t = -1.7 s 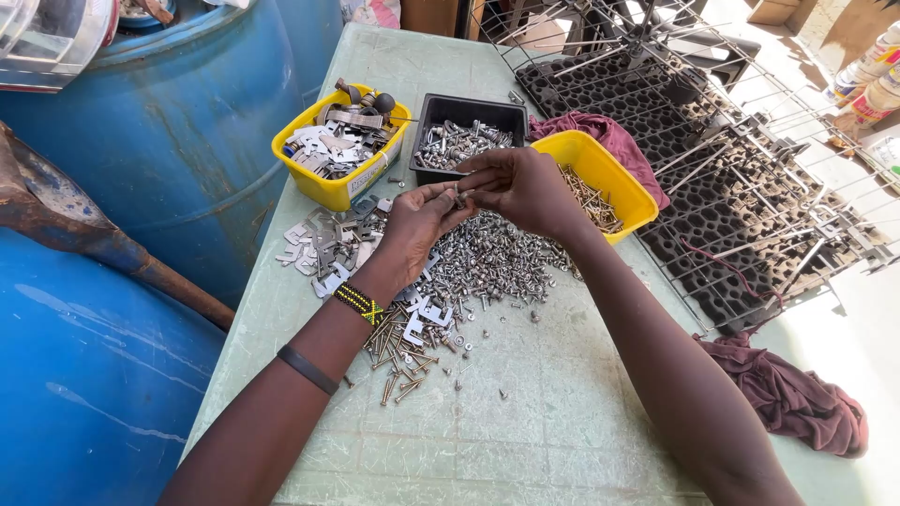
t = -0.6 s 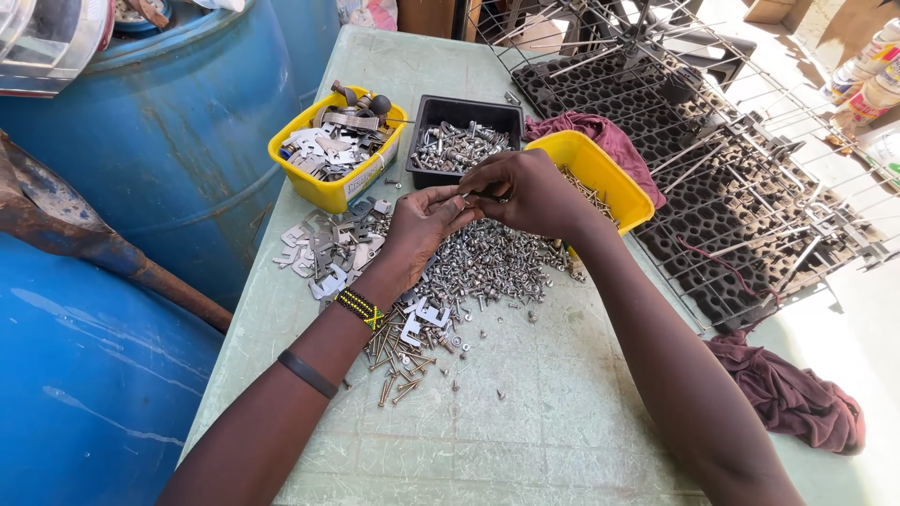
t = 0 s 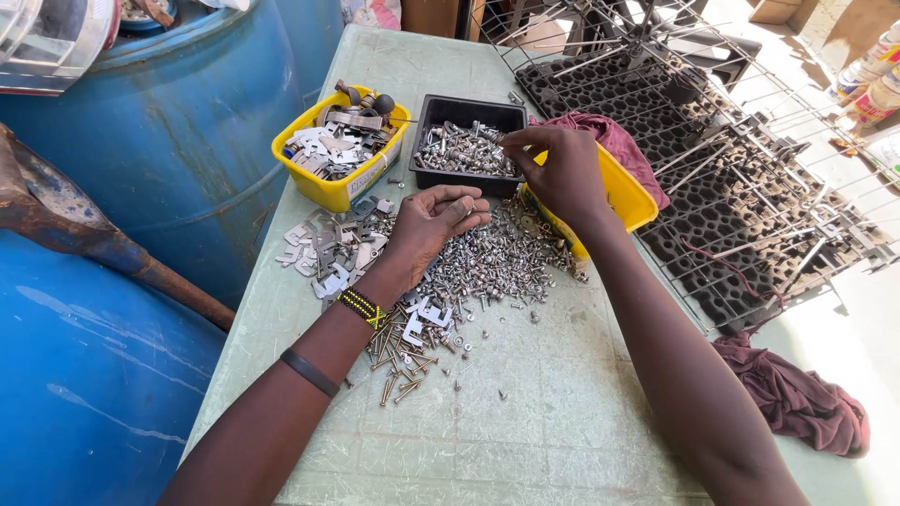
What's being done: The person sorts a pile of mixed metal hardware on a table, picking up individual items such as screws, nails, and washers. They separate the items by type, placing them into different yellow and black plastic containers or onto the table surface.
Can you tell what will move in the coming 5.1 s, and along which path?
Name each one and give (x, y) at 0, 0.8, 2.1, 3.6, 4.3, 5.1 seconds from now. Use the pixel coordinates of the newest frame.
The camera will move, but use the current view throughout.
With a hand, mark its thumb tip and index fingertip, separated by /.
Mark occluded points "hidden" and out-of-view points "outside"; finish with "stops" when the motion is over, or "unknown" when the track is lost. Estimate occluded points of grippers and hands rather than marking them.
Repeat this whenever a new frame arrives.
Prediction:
left hand: (472, 199)/(481, 190) (472, 203)/(478, 187) (470, 200)/(456, 173) (481, 241)/(476, 231) (457, 187)/(465, 181) (461, 194)/(471, 191)
right hand: (511, 151)/(499, 138) (489, 198)/(480, 190) (517, 151)/(509, 139) (495, 194)/(482, 187) (473, 201)/(469, 194) (510, 146)/(510, 127)

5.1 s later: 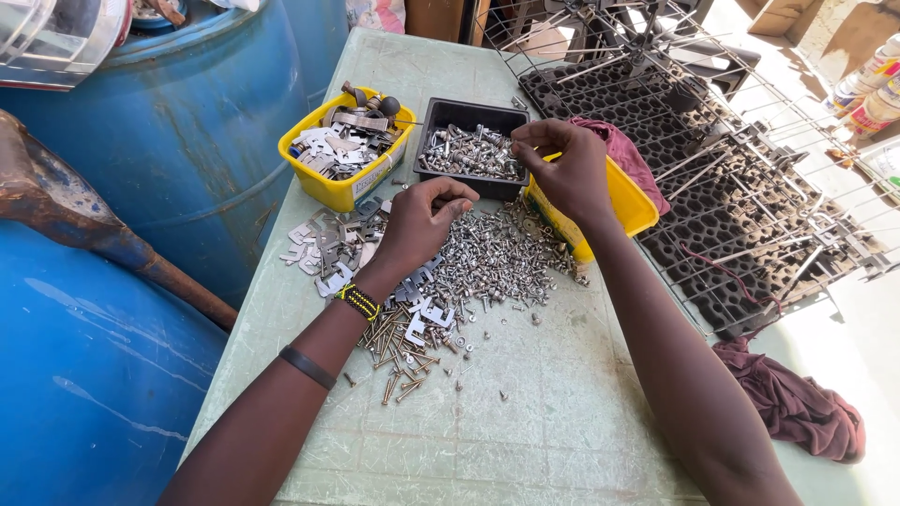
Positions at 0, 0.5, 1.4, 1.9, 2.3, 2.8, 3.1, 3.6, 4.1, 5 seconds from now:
silver bolt with nut: hidden hidden hidden hidden hidden hidden hidden hidden (467, 177) (479, 201)
left hand: (465, 195)/(475, 192) (455, 175)/(461, 168) (452, 173)/(452, 162) (458, 177)/(455, 163) (458, 175)/(452, 162) (455, 175)/(449, 167) (460, 178)/(453, 171) (460, 176)/(453, 169) (452, 173)/(446, 169) (477, 203)/(474, 185)
right hand: (514, 148)/(514, 130) (465, 198)/(461, 184) (464, 185)/(462, 163) (464, 188)/(465, 174) (506, 148)/(506, 130) (474, 196)/(465, 179) (468, 195)/(469, 184) (519, 165)/(515, 134) (478, 173)/(472, 160) (484, 224)/(470, 199)

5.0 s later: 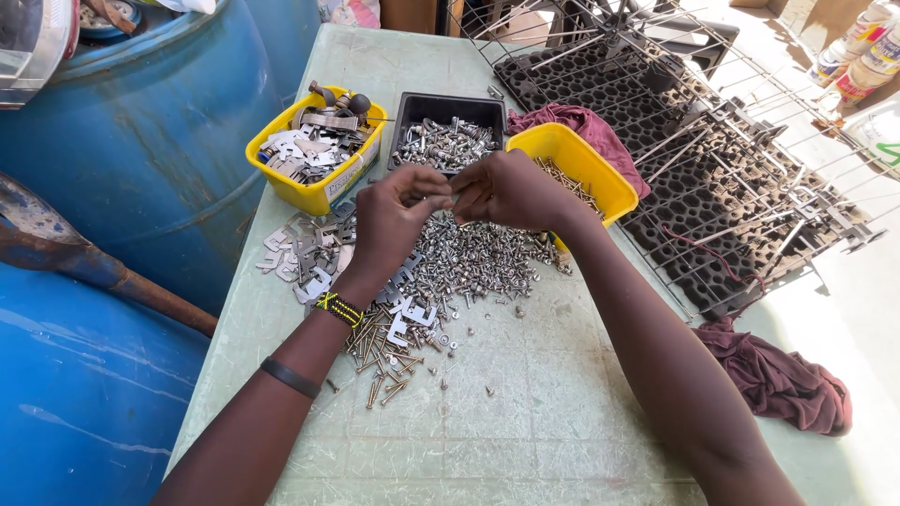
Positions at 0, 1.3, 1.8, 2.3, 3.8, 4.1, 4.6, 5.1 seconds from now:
silver bolt with nut: (453, 195) (439, 179) (444, 182) (438, 169) stops
left hand: (451, 198)/(446, 180) (434, 183)/(434, 176) (430, 182)/(448, 197) (425, 169)/(430, 163) (431, 169)/(438, 165) stops
right hand: (459, 219)/(443, 194) (453, 178)/(444, 173) (453, 183)/(442, 172) (442, 180)/(439, 167) (449, 181)/(448, 171) (453, 172)/(447, 170) (454, 178)/(447, 170) (449, 173)/(442, 149)

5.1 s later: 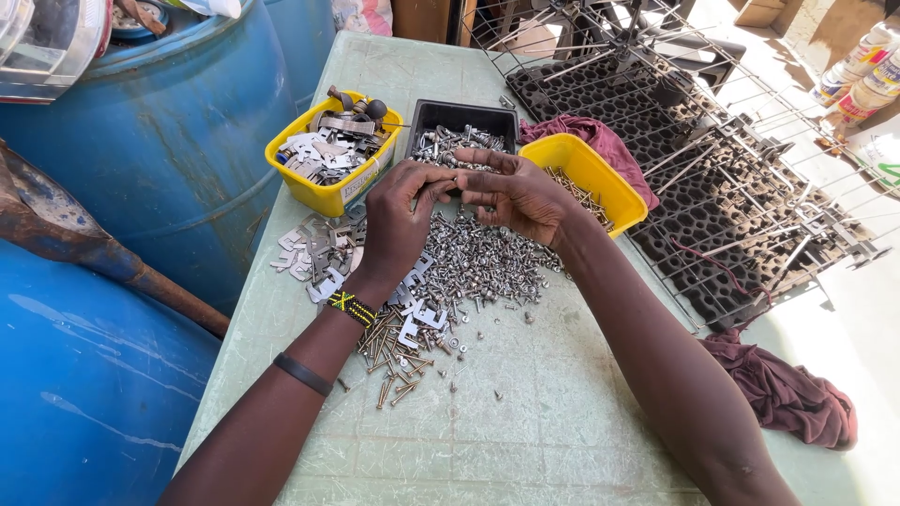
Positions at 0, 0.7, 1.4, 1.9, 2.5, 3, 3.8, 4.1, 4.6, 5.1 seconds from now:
silver bolt with nut: (456, 180) (447, 176) (429, 168) (455, 189) (456, 194) (450, 200) stops
left hand: (443, 172)/(452, 173) (434, 175)/(441, 173) (420, 170)/(421, 166) (449, 190)/(450, 183) (447, 190)/(448, 188) (442, 194)/(439, 203) (449, 185)/(441, 204) stops
right hand: (463, 180)/(456, 156) (450, 176)/(445, 186) (434, 173)/(432, 162) (463, 193)/(458, 177) (461, 188)/(452, 194) (456, 204)/(451, 187) (456, 209)/(456, 193) (455, 204)/(451, 197) (458, 205)/(458, 185) (457, 203)/(457, 189)

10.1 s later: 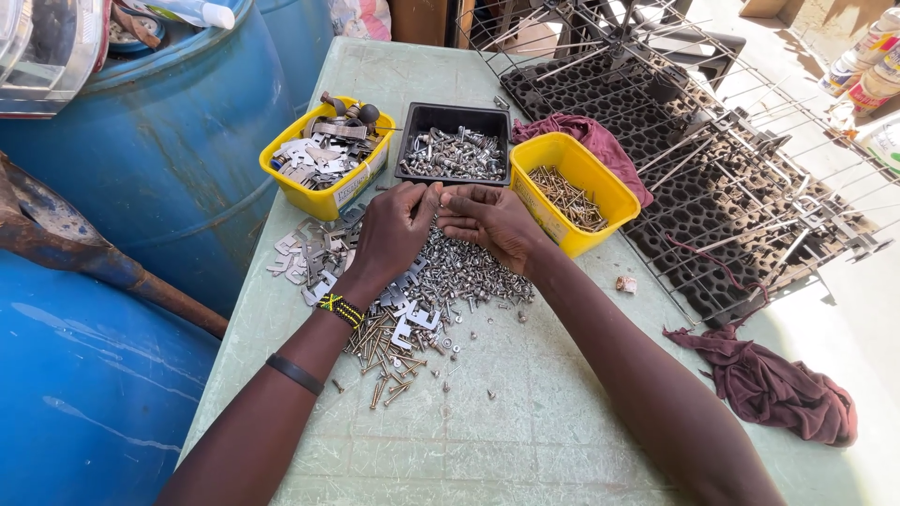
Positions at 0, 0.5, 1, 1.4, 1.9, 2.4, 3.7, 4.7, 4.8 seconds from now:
right hand: (444, 206)/(441, 195) (438, 209)/(440, 186) (443, 211)/(449, 190) (444, 204)/(446, 186) (443, 211)/(449, 188) (445, 202)/(441, 196) (445, 212)/(449, 189) (443, 213)/(451, 174) (443, 209)/(444, 186)

